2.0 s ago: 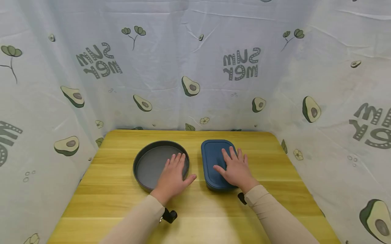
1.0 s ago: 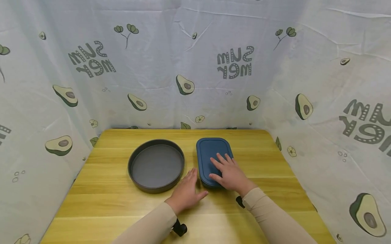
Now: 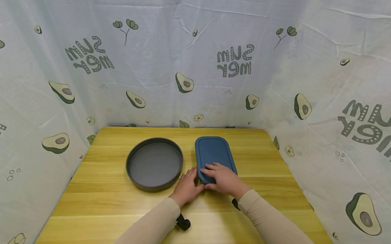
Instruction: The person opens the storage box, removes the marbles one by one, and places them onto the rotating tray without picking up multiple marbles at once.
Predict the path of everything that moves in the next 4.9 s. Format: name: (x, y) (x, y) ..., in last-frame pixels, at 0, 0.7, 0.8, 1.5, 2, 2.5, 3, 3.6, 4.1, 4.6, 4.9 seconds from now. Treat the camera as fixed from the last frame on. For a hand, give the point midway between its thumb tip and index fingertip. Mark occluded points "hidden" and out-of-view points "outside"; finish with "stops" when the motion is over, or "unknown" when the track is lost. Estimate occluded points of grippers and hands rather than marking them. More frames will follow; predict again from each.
blue storage box lid: (215, 159) (215, 159) (215, 159) (215, 159) (215, 159) (215, 159) (215, 158) (216, 155) (218, 151) (219, 146) (220, 143)
right hand: (210, 180) (215, 182) (214, 182) (215, 182) (215, 182) (215, 181) (214, 180) (216, 176) (219, 170) (223, 165) (227, 161)

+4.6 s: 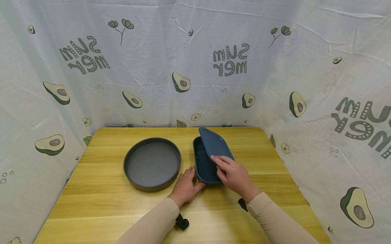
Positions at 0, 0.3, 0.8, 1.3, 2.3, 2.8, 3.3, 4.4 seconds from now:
blue storage box lid: (216, 145) (217, 142) (222, 135) (230, 145) (233, 148) (235, 148) (238, 149) (241, 151)
right hand: (221, 163) (225, 160) (235, 153) (245, 154) (248, 159) (251, 160) (255, 161) (262, 164)

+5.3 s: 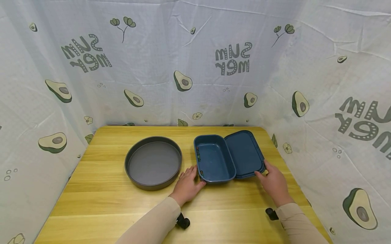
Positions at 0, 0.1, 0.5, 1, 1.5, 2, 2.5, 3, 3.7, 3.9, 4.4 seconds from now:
right hand: (268, 168) (269, 168) (270, 171) (270, 174) (268, 176) (267, 178) (267, 179) (269, 176) (264, 169) (262, 168) (250, 165)

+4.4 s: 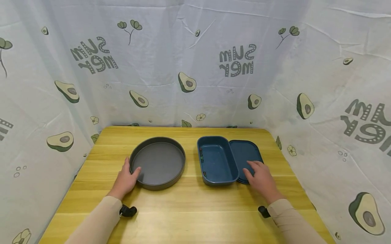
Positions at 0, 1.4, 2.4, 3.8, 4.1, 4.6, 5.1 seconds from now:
right hand: (254, 167) (223, 149) (211, 149) stops

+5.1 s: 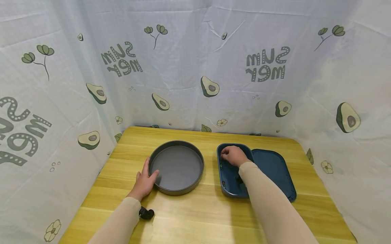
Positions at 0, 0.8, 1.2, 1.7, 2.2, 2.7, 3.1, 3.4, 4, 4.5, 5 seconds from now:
dark glass marble: (222, 157) (208, 151) (195, 156) (188, 162) (185, 165) (184, 166) (184, 167) (173, 190) stops
right hand: (228, 156) (216, 152) (203, 157) (195, 161) (192, 163) (190, 165) (189, 166) (189, 165) (204, 155) (230, 171) (240, 193)

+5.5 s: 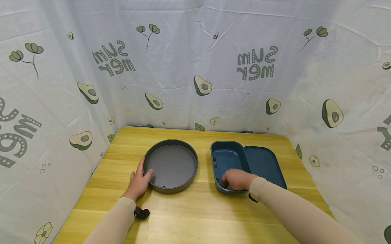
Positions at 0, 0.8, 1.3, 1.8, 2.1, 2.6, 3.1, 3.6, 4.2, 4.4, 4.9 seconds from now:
dark glass marble: (220, 182) (222, 183) (223, 179) (218, 171) (212, 165) (203, 161) (195, 160) (187, 163) (183, 164) (182, 164) (180, 176)
right hand: (234, 191) (232, 190) (231, 182) (225, 172) (220, 168) (210, 164) (202, 163) (193, 164) (189, 167) stops

